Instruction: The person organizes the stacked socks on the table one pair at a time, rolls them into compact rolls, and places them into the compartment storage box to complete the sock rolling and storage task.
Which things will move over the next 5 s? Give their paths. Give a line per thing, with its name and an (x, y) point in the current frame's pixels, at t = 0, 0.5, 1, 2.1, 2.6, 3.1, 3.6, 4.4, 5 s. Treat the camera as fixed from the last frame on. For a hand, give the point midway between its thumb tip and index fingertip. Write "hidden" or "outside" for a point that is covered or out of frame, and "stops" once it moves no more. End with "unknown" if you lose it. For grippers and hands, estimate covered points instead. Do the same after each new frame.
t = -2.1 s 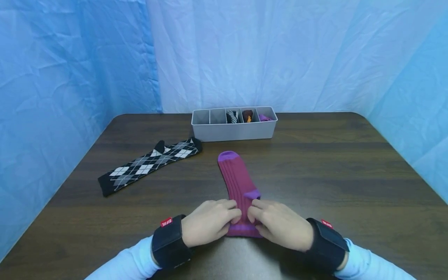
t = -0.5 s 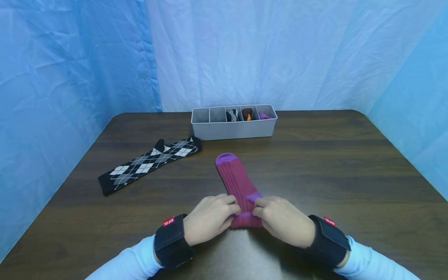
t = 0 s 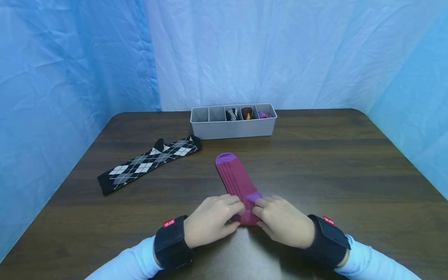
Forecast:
magenta socks with purple toe and heel: (239, 191) (239, 198) (239, 198) (244, 201) (242, 204) (248, 208) (247, 212) (244, 215) (244, 219)
right hand: (254, 220) (252, 229) (248, 231) (250, 219) (250, 226) (250, 225) (249, 217) (248, 225) (246, 219)

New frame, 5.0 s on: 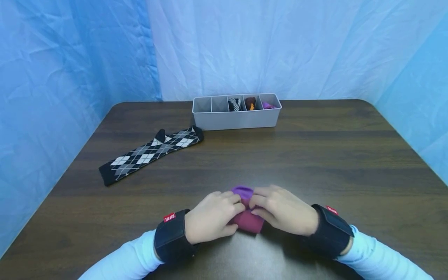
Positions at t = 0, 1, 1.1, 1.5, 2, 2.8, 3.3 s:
magenta socks with purple toe and heel: (247, 212) (248, 216) (249, 218) (249, 216) (245, 210) (256, 210) (259, 214)
left hand: (239, 218) (243, 219) (243, 219) (242, 214) (243, 204) (247, 203) (252, 206)
right hand: (249, 212) (250, 218) (250, 219) (249, 213) (250, 214) (253, 199) (278, 100)

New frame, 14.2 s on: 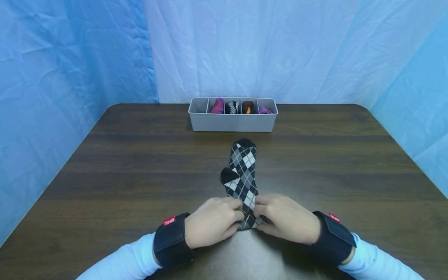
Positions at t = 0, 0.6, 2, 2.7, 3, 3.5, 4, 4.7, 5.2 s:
black and grey argyle socks: (242, 185) (241, 191) (244, 200) (245, 197) (245, 198) (244, 203) stops
left hand: (238, 222) (235, 225) (230, 230) (234, 220) (235, 230) (232, 223) (236, 217) (234, 222) (238, 213)
right hand: (255, 223) (258, 229) (256, 234) (253, 224) (255, 231) (257, 228) (249, 222) (255, 223) (255, 217)

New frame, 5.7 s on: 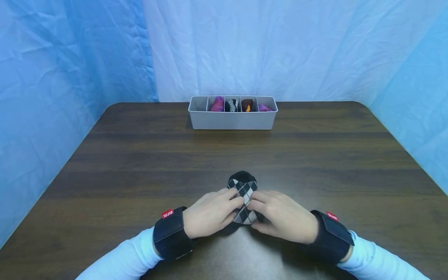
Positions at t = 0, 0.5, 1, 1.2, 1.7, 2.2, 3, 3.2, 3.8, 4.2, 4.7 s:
black and grey argyle socks: (243, 198) (243, 198) (241, 199) (241, 205) (243, 204) (243, 205) (237, 221) (237, 220) (244, 218) (242, 216) (238, 202)
left hand: (237, 209) (233, 227) (231, 218) (235, 216) (239, 216) (236, 215) (232, 213) (233, 211) (235, 213) (235, 206) (240, 193)

